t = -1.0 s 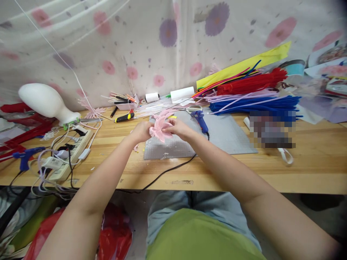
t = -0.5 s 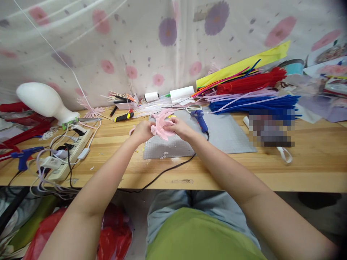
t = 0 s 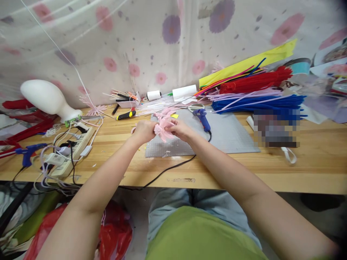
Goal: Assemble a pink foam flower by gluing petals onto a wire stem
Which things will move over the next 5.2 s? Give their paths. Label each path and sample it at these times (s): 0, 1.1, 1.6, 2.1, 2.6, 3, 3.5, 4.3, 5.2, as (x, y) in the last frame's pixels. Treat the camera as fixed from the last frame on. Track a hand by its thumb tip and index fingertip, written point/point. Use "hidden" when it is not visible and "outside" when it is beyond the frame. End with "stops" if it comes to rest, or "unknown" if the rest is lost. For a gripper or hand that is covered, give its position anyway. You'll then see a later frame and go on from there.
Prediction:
pink flower on wire stem: (164, 128) (163, 124) (161, 124) (153, 127) (167, 124) (169, 118) (162, 115) (170, 119) (146, 119)
left hand: (156, 131)/(155, 131) (156, 126)/(155, 126) (155, 125)/(153, 127) (147, 129)/(147, 130) (159, 129)/(163, 124) (163, 123)/(162, 120) (161, 121)/(159, 124) (170, 126)/(172, 126) (148, 124)/(151, 122)
right hand: (164, 130)/(167, 126) (162, 126)/(166, 124) (162, 127)/(164, 126) (170, 123)/(169, 125) (164, 127)/(166, 123) (168, 123)/(167, 122) (178, 113)/(171, 121) (168, 126)/(170, 124) (175, 124)/(175, 123)

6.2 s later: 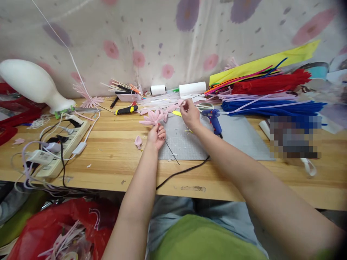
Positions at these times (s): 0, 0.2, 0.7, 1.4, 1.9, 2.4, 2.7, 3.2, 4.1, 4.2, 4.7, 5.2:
pink flower on wire stem: (155, 118) (155, 118) (159, 118) (159, 118) (163, 117) (165, 118) (165, 117) (164, 118) (160, 118) (160, 117) (158, 118) (156, 117)
pink petal: (176, 107) (183, 119) (182, 114) (183, 114) (174, 113) (172, 114) (173, 113) (171, 115) (178, 113) (175, 113) (179, 114) (172, 113)
left hand: (158, 124)/(159, 125) (156, 121)/(162, 123) (160, 123)/(164, 123) (161, 125)/(163, 123) (164, 124)/(168, 123) (169, 123)/(173, 123) (170, 123)/(173, 123) (170, 123)/(172, 126) (167, 120)/(165, 126) (166, 120)/(166, 125) (161, 119)/(162, 125) (157, 123)/(162, 121)
right hand: (180, 107)/(179, 104) (181, 118)/(180, 117) (179, 126)/(175, 126) (179, 126)/(181, 123) (174, 123)/(173, 123) (172, 124)/(169, 124) (170, 124)/(169, 126) (170, 126)/(168, 124) (175, 124)/(174, 122) (176, 124)/(174, 121) (180, 120)/(178, 119) (176, 124)/(172, 124)

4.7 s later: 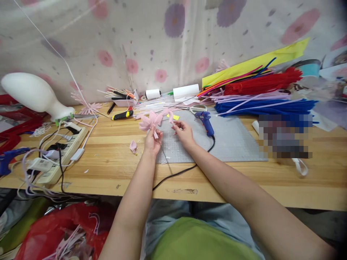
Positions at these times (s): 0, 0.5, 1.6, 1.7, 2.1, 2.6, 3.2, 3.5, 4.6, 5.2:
pink flower on wire stem: (151, 122) (150, 121) (151, 126) (153, 126) (153, 125) (146, 130) (147, 128) (148, 127) stops
pink petal: (171, 118) (163, 118) (167, 131) (168, 131) (169, 130) (160, 129) stops
blue hot glue gun: (206, 121) (206, 121) (206, 121) (206, 121) (206, 121) (206, 121) (203, 117) (196, 122) (192, 126) (192, 126)
left hand: (154, 123)/(155, 129) (151, 127)/(155, 125) (166, 128)/(165, 129) (167, 130)/(166, 130) (166, 129)/(165, 129) (161, 127)/(159, 128) (163, 128)/(161, 129) stops
right hand: (172, 123)/(172, 122) (168, 128)/(165, 127) (170, 131)/(173, 134) (171, 130)/(174, 132) (172, 127)/(173, 130) (177, 124)/(177, 123) (196, 120)/(201, 122) (191, 128)/(190, 130) (184, 131)/(190, 135) (185, 131)/(190, 134)

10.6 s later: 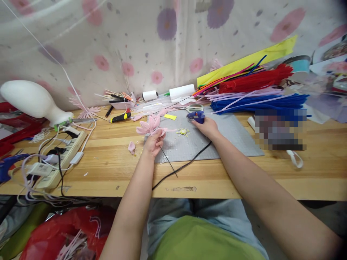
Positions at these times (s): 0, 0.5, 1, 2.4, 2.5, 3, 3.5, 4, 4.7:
pink flower on wire stem: (149, 126) (153, 124) (151, 125) (156, 125) (158, 126) (160, 126) (151, 118) (152, 107) (148, 123)
pink petal: (159, 131) (163, 134) (162, 132) (167, 135) (168, 136) (174, 138) (181, 117) (175, 119) (166, 123)
blue hot glue gun: (197, 116) (186, 119) (183, 129) (201, 119) stops
left hand: (163, 130)/(161, 129) (169, 133)/(167, 129) (166, 131)/(164, 128) (172, 134)/(172, 130) (174, 136)/(173, 132) (171, 129)/(174, 133) (153, 119)/(160, 124) (154, 114)/(151, 114) (148, 126)/(144, 129)
right hand: (191, 121)/(197, 121) (178, 116)/(179, 119) (189, 135)/(187, 126) (179, 129)/(184, 129) (170, 134)/(173, 131) (171, 139)/(174, 135) (181, 120)/(183, 117) (174, 120)/(174, 116) (166, 125)/(171, 123)

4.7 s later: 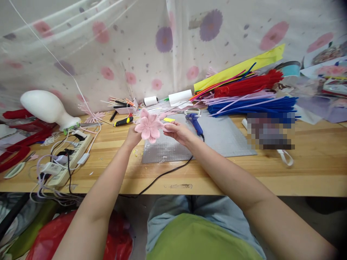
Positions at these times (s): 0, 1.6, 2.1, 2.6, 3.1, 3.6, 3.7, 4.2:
pink flower on wire stem: (148, 126) (164, 123) (163, 123) (164, 124) stops
pink petal: (164, 126) (172, 123) (171, 125) (171, 127) stops
left hand: (148, 129)/(144, 131) (167, 132)/(165, 132) (167, 129)/(168, 137) (166, 130)/(168, 135) (164, 131)/(166, 137) stops
right hand: (164, 127)/(168, 126) (168, 128)/(169, 126) (168, 130)/(169, 127) (168, 131)/(171, 122) (168, 131)/(169, 130) (168, 132)/(168, 131) (168, 133)/(168, 131) (172, 125)/(174, 127)

